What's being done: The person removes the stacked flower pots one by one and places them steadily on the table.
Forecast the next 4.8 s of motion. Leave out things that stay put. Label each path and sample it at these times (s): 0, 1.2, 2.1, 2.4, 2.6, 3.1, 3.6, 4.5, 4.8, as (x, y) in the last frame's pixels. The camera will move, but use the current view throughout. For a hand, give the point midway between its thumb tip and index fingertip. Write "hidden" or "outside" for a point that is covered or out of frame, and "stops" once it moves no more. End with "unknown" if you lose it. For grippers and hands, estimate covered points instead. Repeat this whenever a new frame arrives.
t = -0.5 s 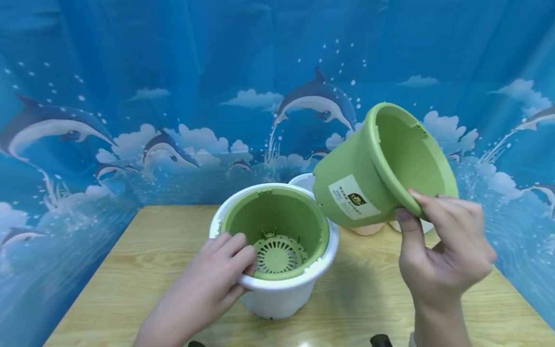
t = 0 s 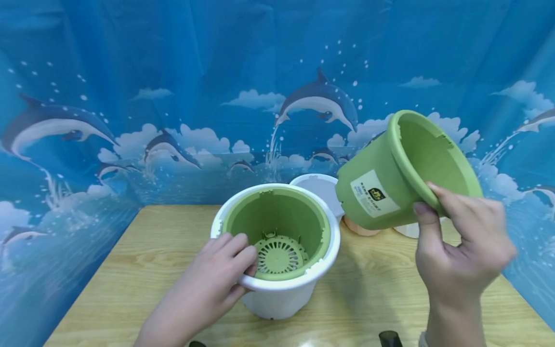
green flower pot with label: (404, 173) (399, 221) (415, 243) (418, 243) stops
right hand: (425, 193) (400, 202) (399, 216) (395, 222) (392, 226) (390, 230) (373, 209) (285, 267) (278, 280)

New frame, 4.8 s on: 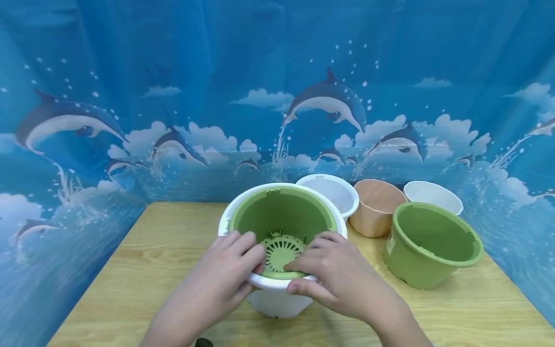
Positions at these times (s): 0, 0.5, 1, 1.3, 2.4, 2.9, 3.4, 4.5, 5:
large green flower pot: (282, 235) (282, 236) (282, 236) (282, 236) (284, 233) (284, 229) (285, 229) (299, 220) (305, 215)
right hand: (285, 279) (286, 281) (286, 281) (286, 281) (281, 280) (278, 264) (281, 252) (309, 241) (320, 236)

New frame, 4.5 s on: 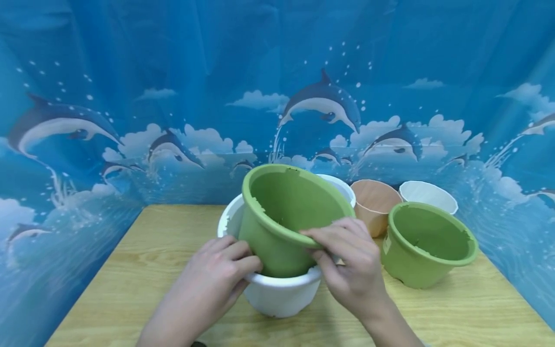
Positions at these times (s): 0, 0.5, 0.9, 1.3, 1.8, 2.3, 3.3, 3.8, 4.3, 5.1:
large green flower pot: (293, 221) (299, 216) (306, 206) (316, 198) (330, 187) (339, 182) (357, 177) (372, 175) (386, 186) (373, 231)
large white flower pot: (281, 260) (281, 260) (281, 260) (281, 260) (281, 260) (281, 260) (281, 260) (278, 250) (256, 246) (244, 242)
right hand: (303, 241) (314, 236) (330, 232) (347, 227) (368, 222) (385, 218) (414, 217) (435, 214) (440, 204) (393, 207)

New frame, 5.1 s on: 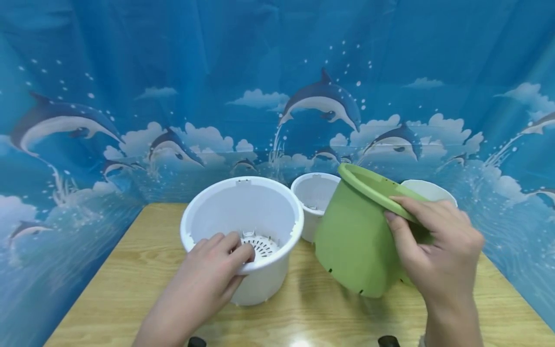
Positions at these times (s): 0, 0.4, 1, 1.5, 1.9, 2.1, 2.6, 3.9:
large green flower pot: (372, 229) (371, 244) (365, 252) (362, 259) (361, 261) (362, 260) (361, 259) hidden
right hand: (391, 205) (374, 212) (362, 220) (352, 229) (342, 243) (340, 246) (335, 263) unknown

